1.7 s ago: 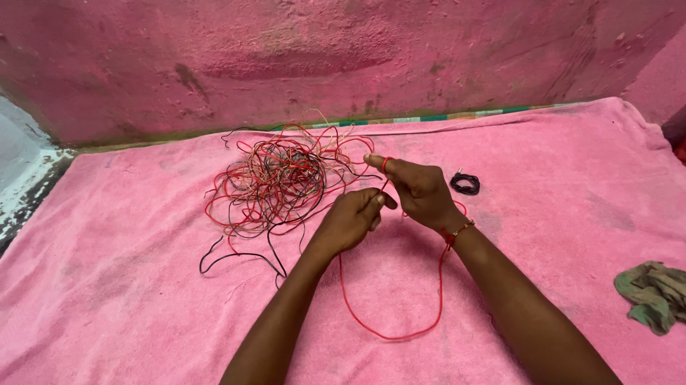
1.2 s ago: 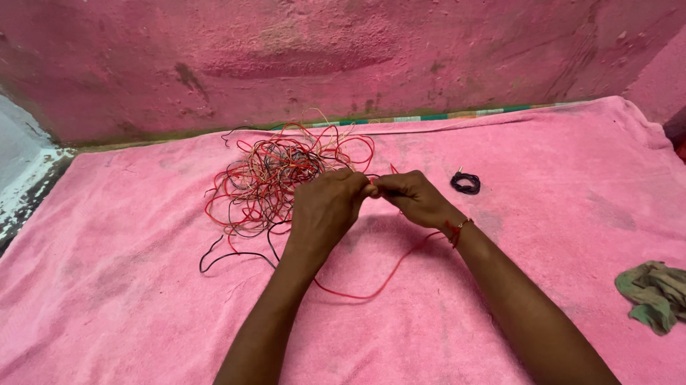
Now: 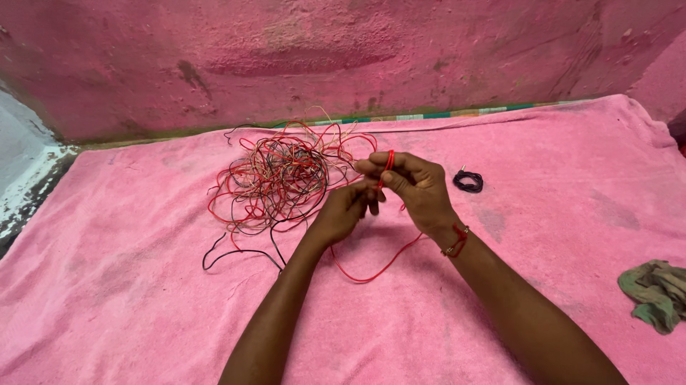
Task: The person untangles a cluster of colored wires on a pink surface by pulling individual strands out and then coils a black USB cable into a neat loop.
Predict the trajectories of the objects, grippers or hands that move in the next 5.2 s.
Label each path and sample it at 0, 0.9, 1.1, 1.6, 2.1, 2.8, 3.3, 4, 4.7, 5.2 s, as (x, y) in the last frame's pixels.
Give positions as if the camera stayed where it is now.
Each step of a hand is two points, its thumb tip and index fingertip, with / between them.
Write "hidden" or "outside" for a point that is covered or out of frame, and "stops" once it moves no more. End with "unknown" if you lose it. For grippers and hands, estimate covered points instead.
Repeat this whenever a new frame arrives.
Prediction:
red wire: (387, 169) (384, 180) (376, 187) (371, 196) (391, 156) (398, 156) (380, 170) (371, 192) (397, 152) (374, 180)
left hand: (371, 194)/(378, 201) (380, 184)/(377, 180) (376, 184)/(361, 185) (358, 174)/(355, 173) (375, 185)/(380, 195) (386, 193)/(381, 194) (385, 193)/(367, 199) (351, 181)/(364, 174) (380, 207)/(387, 207) (377, 188)/(366, 187)
right hand: (384, 173)/(374, 157) (383, 187)/(373, 177) (378, 193)/(365, 188) (373, 198)/(358, 198) (409, 165)/(383, 140) (410, 173)/(389, 137) (389, 189)/(368, 167) (376, 197)/(358, 192) (430, 162)/(389, 136) (397, 183)/(368, 186)

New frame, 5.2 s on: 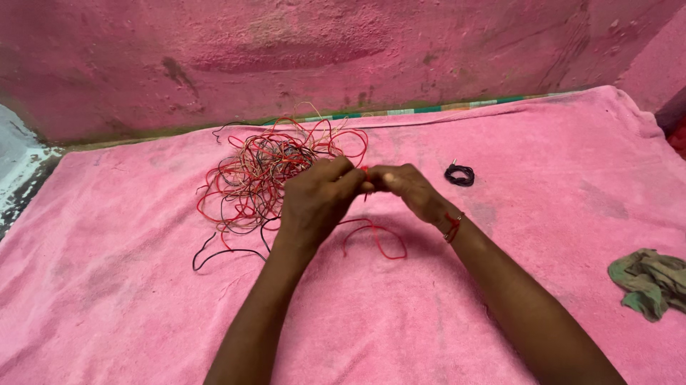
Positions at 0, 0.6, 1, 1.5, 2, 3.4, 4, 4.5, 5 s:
red wire: (366, 173) (355, 193) (350, 195) (353, 193) (354, 179) (358, 204) (362, 172) (381, 154) (372, 164)
left hand: (368, 181)/(357, 180) (338, 172)/(349, 170) (333, 170)/(344, 167) (336, 167)/(345, 167) (348, 179)/(358, 175) (340, 174)/(340, 172) (366, 191)/(373, 198) (362, 183)/(369, 182) (367, 194)/(351, 201)
right hand: (389, 175)/(359, 179) (382, 183)/(341, 190) (372, 179)/(336, 189) (372, 181)/(340, 190) (386, 178)/(343, 164) (374, 207)/(346, 209) (412, 184)/(348, 162) (444, 152)/(370, 137) (382, 173)/(357, 160)

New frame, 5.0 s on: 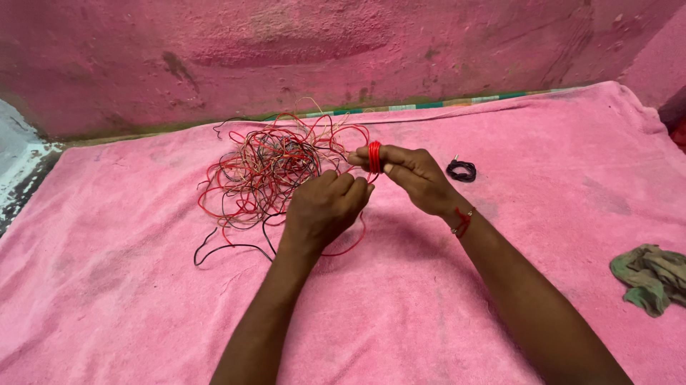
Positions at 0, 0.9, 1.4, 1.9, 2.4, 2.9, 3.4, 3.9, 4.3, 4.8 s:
red wire: (374, 157) (358, 208) (355, 188) (361, 182) (363, 165) (376, 156) (353, 195) (363, 189) (362, 169) (358, 175)
left hand: (369, 187)/(353, 194) (342, 180)/(347, 177) (342, 174)/(349, 172) (356, 180)/(363, 171) (350, 187)/(362, 186) (349, 197)/(343, 202) (343, 176)/(345, 174) (354, 184)/(364, 173) (352, 171)/(358, 161) (345, 171)/(355, 165)
right hand: (384, 166)/(359, 153) (364, 212)/(346, 211) (361, 199)/(344, 189) (365, 188)/(351, 184) (377, 176)/(355, 153) (390, 167)/(367, 149) (358, 204)/(345, 200) (368, 194)/(354, 193) (372, 167)/(360, 172) (370, 166)/(360, 176)

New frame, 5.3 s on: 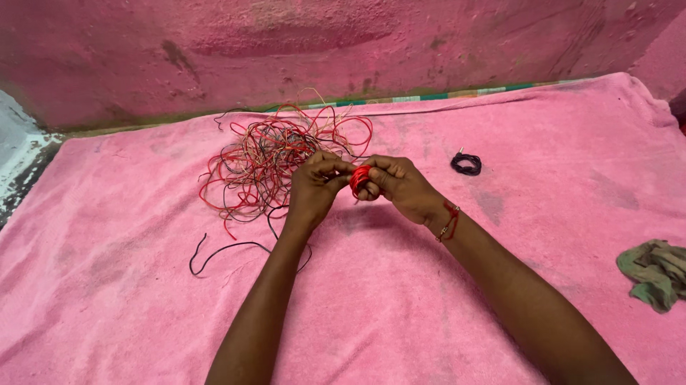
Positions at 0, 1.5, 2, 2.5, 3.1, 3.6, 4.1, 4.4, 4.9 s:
left hand: (348, 181)/(350, 170) (353, 201)/(355, 201) (358, 206)/(369, 199) (363, 192)/(368, 185) (356, 180)/(361, 159) (348, 174)/(353, 173) (348, 172)/(351, 165) (349, 172)/(355, 164) (354, 177)/(355, 167)
right hand: (369, 171)/(358, 176) (361, 183)/(355, 190) (366, 179)/(355, 180) (366, 174)/(353, 170) (372, 166)/(360, 163) stops

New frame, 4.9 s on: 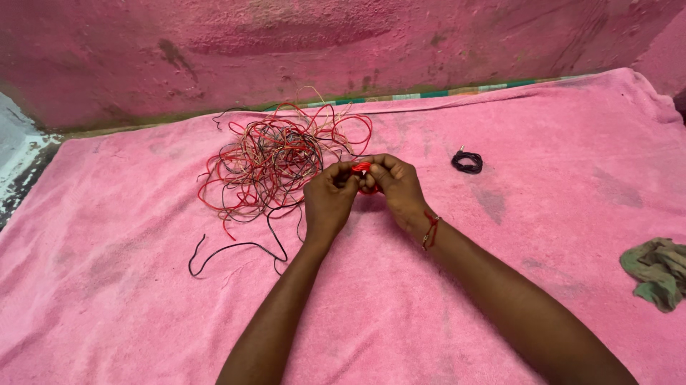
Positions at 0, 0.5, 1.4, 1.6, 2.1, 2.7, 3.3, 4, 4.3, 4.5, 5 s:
left hand: (354, 175)/(355, 165) (361, 181)/(358, 159) (363, 185)/(364, 173) (357, 179)/(357, 171) (341, 168)/(323, 168) (361, 173)/(357, 159) (358, 169)/(355, 157) (362, 174)/(363, 155) (363, 177)/(365, 161) (358, 179)/(358, 167) (348, 174)/(348, 165)
right hand: (373, 167)/(362, 164) (372, 167)/(363, 165) (369, 169)/(359, 165) (373, 166)/(363, 162) (371, 166)/(364, 163) (379, 162)/(371, 160) (377, 164)/(372, 157) (379, 158)/(373, 153) (382, 157)/(372, 154) stops

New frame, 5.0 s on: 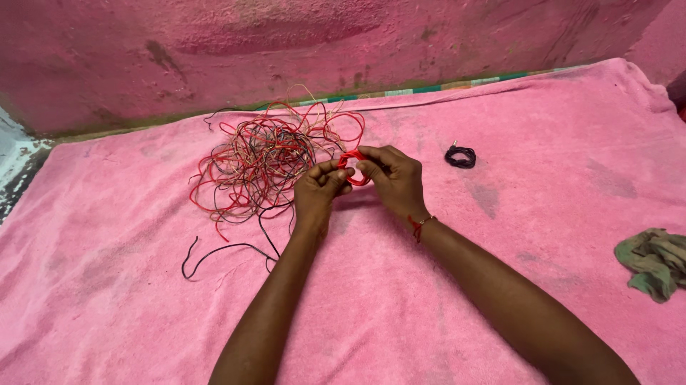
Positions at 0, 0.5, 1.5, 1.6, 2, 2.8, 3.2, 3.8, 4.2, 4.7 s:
red wire: (355, 168) (360, 169) (352, 167) (351, 166) (354, 165) (349, 182) (352, 180) (342, 180) stops
right hand: (359, 163)/(359, 149) (370, 159)/(362, 151) (369, 178)/(357, 151) (370, 175)/(359, 142) (377, 159)/(369, 138) (365, 167)/(356, 159) (363, 165)/(358, 162) (362, 173)/(353, 165) (358, 176)/(357, 168) (356, 174)/(358, 167)

